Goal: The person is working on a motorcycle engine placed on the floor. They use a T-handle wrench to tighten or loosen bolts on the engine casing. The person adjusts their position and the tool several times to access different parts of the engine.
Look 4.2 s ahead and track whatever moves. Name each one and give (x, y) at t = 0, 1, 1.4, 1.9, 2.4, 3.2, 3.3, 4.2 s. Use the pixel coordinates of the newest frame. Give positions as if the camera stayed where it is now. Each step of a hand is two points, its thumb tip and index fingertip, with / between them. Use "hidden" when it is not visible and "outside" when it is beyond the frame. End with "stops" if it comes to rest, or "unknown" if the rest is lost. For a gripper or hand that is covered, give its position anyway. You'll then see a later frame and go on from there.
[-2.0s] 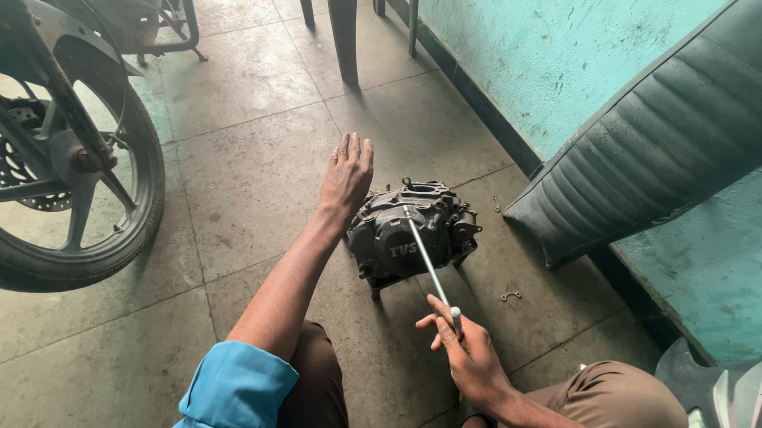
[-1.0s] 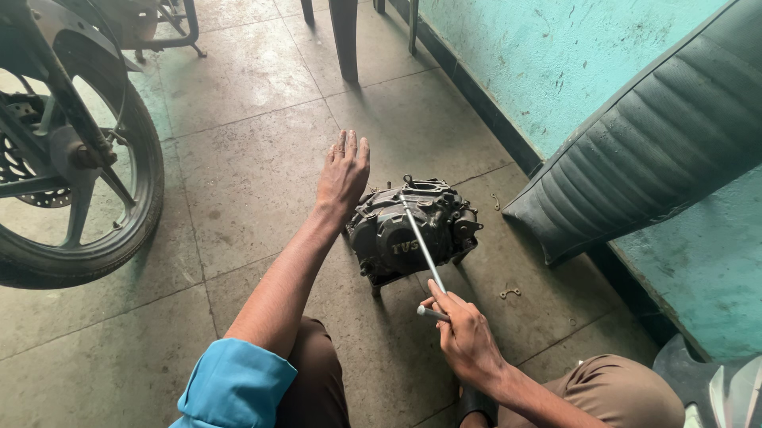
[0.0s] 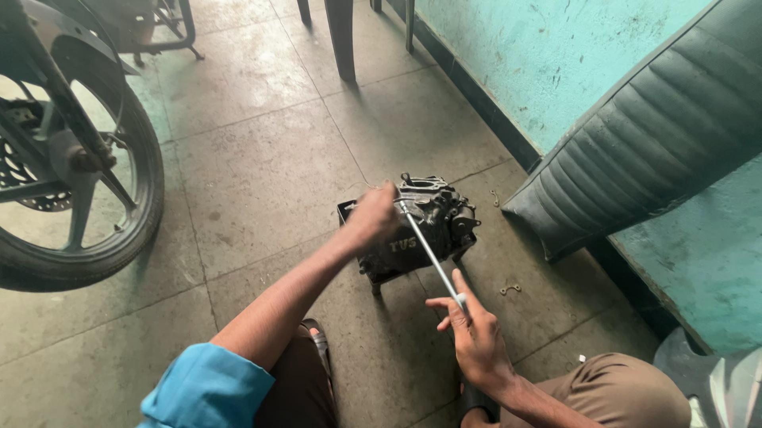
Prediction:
T-handle socket wrench: (438, 267) (446, 293) (447, 290) (449, 288) (451, 279) (448, 276) (449, 275) (444, 272)
left hand: (393, 201)/(393, 197) (449, 256)/(436, 265) (451, 256)/(439, 264) (451, 256)/(440, 265) (458, 267)/(440, 283) (454, 257)/(444, 277) (456, 257)/(448, 278) (446, 243)/(447, 260)
right hand: (452, 303)/(455, 273) (448, 309)/(438, 295) (447, 310)/(439, 296) (454, 303)/(440, 288) (451, 303)/(457, 268) (455, 305)/(445, 270) (446, 298)/(439, 269) (448, 300)/(471, 272)

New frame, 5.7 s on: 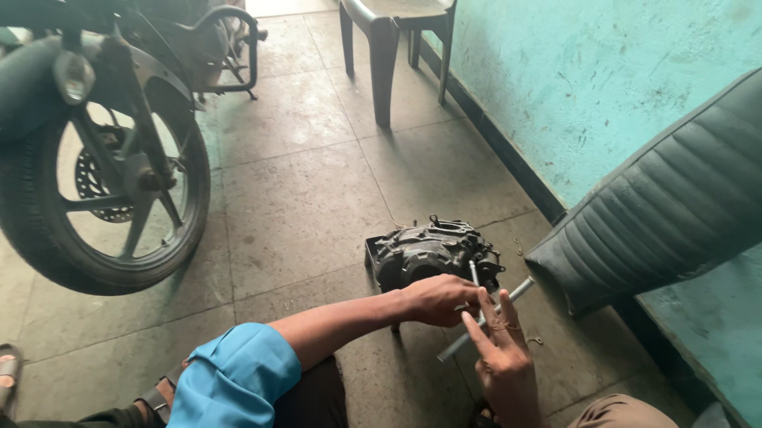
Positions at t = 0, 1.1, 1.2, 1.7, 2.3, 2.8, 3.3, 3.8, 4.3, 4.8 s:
T-handle socket wrench: (481, 303) (482, 287) (484, 286) (485, 298) (508, 265) (494, 273) (474, 276) (493, 289) stops
left hand: (471, 314)/(477, 307) (498, 278)/(481, 279) (503, 279)/(485, 282) (474, 305)/(503, 297) (511, 271)/(496, 263) (479, 277)/(486, 269) (479, 279)/(471, 266) (488, 290)/(495, 280) (496, 290)/(505, 275) (503, 289)/(488, 278)
right hand: (491, 353)/(465, 313) (476, 276)/(484, 280) (482, 274)/(484, 274) (480, 294)/(476, 262) (482, 272)/(492, 278) (484, 275)/(480, 261) (476, 278)/(474, 270) (483, 285)/(479, 265) (478, 288)/(487, 285) (479, 277)/(483, 273)

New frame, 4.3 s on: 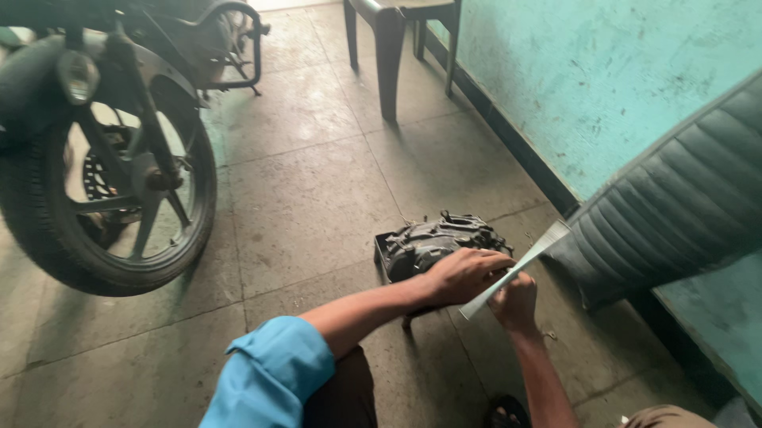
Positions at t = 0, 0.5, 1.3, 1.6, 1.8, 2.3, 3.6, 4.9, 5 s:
T-handle socket wrench: (508, 275) (503, 275) (498, 273) (499, 251) (498, 259) (503, 261) (499, 273) (490, 289) (492, 289)
left hand: (502, 279)/(512, 264) (509, 279)/(494, 267) (494, 281)/(496, 273) (506, 257)/(494, 251) (510, 272)/(491, 257) (483, 259)/(484, 241) (481, 287)/(507, 269) (482, 289)/(493, 281) (489, 286)/(492, 278)
right hand: (484, 277)/(493, 274) (486, 265)/(490, 262) (477, 277)/(474, 255) (487, 262)/(493, 263) (480, 268)/(487, 268) (495, 260)/(490, 252) (489, 270)/(480, 255) (488, 268)/(492, 250) (487, 268)/(495, 250)

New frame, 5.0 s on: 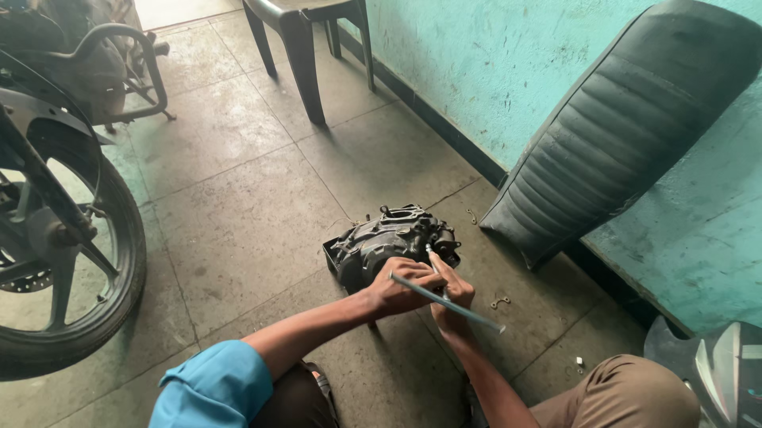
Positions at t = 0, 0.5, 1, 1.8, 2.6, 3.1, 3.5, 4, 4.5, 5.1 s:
T-handle socket wrench: (441, 291) (441, 297) (444, 285) (436, 299) (434, 286) (446, 291) (457, 288) (442, 301) (448, 297) (450, 288)
left hand: (437, 289)/(437, 281) (436, 302)/(447, 293) (441, 285)/(446, 274) (433, 297)/(438, 289) (451, 279)/(425, 273) (435, 289)/(452, 278) (448, 287)/(443, 276) (440, 298)/(444, 292) (440, 297)/(441, 289) (443, 287)/(444, 282)
right hand: (432, 272)/(435, 253) (426, 286)/(431, 240) (432, 285)/(438, 279) (419, 282)/(424, 261) (429, 277)/(431, 268) (442, 290)/(424, 243) (439, 275)/(437, 258) (423, 274)/(429, 245) (423, 285)/(427, 254) (431, 266)/(438, 256)

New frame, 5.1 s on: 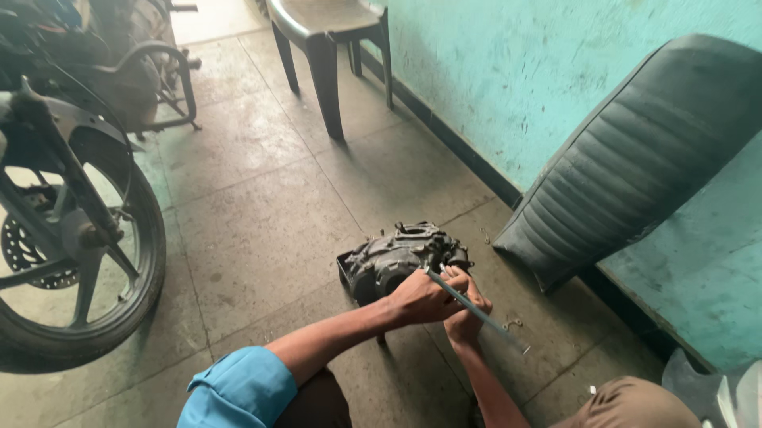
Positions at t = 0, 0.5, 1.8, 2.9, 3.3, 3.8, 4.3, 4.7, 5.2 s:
T-handle socket wrench: (464, 303) (453, 312) (451, 310) (445, 310) (433, 291) (426, 289) (414, 275) stops
left hand: (458, 301)/(459, 297) (448, 318)/(454, 309) (451, 327)/(453, 315) (444, 325)/(439, 308) (432, 305)/(419, 298) (436, 301)/(420, 292) (418, 285)/(411, 280) (420, 285)/(408, 280) (424, 289)/(410, 280)
right hand: (446, 280)/(454, 270) (422, 298)/(450, 254) (449, 282)/(453, 271) (438, 281)/(444, 271) (435, 265)/(444, 270) (433, 271)/(435, 266) (440, 266)/(446, 270) stops

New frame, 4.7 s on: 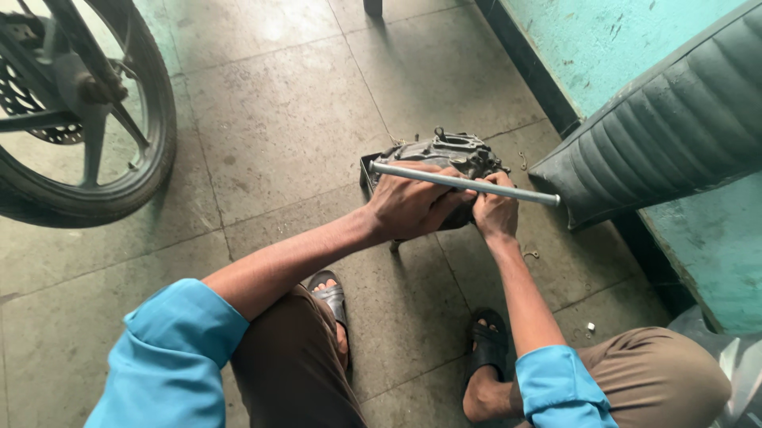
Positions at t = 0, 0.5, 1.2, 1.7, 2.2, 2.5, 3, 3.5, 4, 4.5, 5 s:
T-handle socket wrench: (466, 185) (468, 189) (469, 187) (406, 262) (438, 304) (432, 311) (441, 318) (490, 310) (482, 292) (474, 283) (470, 281)
long engine bolt: hidden hidden hidden (517, 150) (437, 256) (429, 262) hidden hidden hidden hidden hidden
left hand: (468, 196)/(455, 189) (472, 200)/(457, 189) (473, 200)/(459, 191) (356, 168)/(383, 216) (397, 209)/(446, 219) (390, 219)/(431, 233) (489, 335)/(484, 326) (457, 299)/(463, 284) (479, 301)/(478, 291) (467, 286)/(469, 280) (464, 284)/(465, 278)
right hand: (477, 184)/(484, 185) (477, 182)/(485, 186) (481, 187)/(481, 181) (535, 135)/(549, 130) (448, 254)/(443, 239) (456, 243)/(449, 225) (473, 297)/(481, 273) (509, 330)/(515, 328) (497, 318)/(482, 300) (480, 308)/(470, 295) (476, 308)/(468, 291)

